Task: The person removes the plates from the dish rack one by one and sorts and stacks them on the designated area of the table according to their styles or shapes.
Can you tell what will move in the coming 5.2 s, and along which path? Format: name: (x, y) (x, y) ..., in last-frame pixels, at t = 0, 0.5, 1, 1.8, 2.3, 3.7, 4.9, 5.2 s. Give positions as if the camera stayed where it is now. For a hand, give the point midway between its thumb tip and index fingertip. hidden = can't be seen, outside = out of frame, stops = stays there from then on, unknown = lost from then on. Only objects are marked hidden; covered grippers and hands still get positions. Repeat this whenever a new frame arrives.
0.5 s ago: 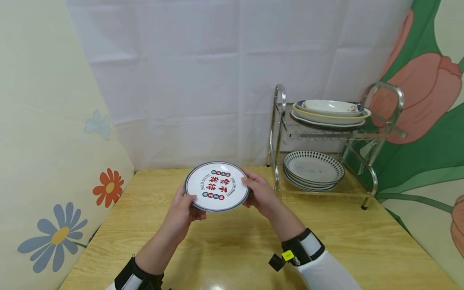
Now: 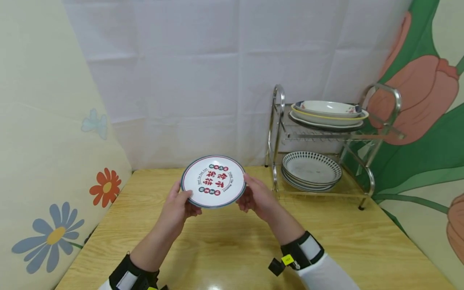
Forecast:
white plate with red Chinese characters: (213, 181) (192, 157) (167, 156) (164, 174) (165, 180) stops
left hand: (201, 184) (179, 164) (158, 166) (157, 185) (158, 189) (162, 194) (150, 189) (158, 174)
right hand: (249, 180) (242, 182) (239, 185) (235, 189) (234, 191) (235, 191) (234, 189) (240, 177)

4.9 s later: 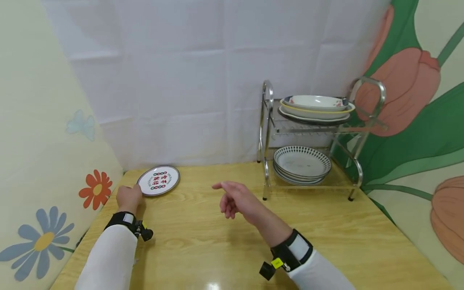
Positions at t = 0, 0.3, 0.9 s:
left hand: (142, 189) (150, 174) (190, 168)
right hand: (226, 186) (231, 174) (269, 117)

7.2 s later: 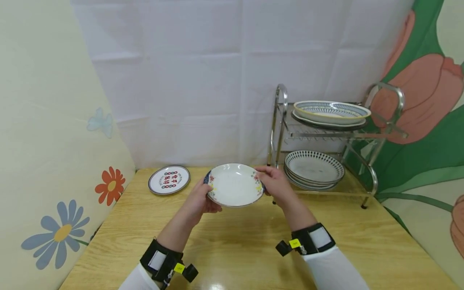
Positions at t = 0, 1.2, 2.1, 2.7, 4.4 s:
white floral dish with blue edges: (235, 184) (220, 170) (171, 169) (167, 176) hidden
left hand: (223, 182) (207, 168) (161, 175) (156, 182) unknown
right hand: (264, 171) (252, 172) (222, 205) (217, 217) (217, 216)

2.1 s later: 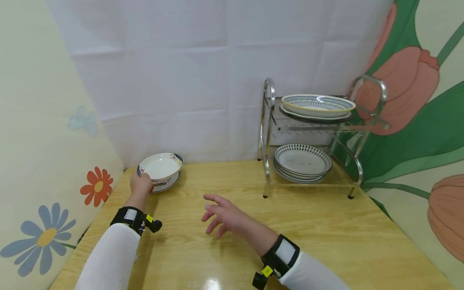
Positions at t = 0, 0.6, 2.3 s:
right hand: (213, 201) (208, 213) (208, 212)

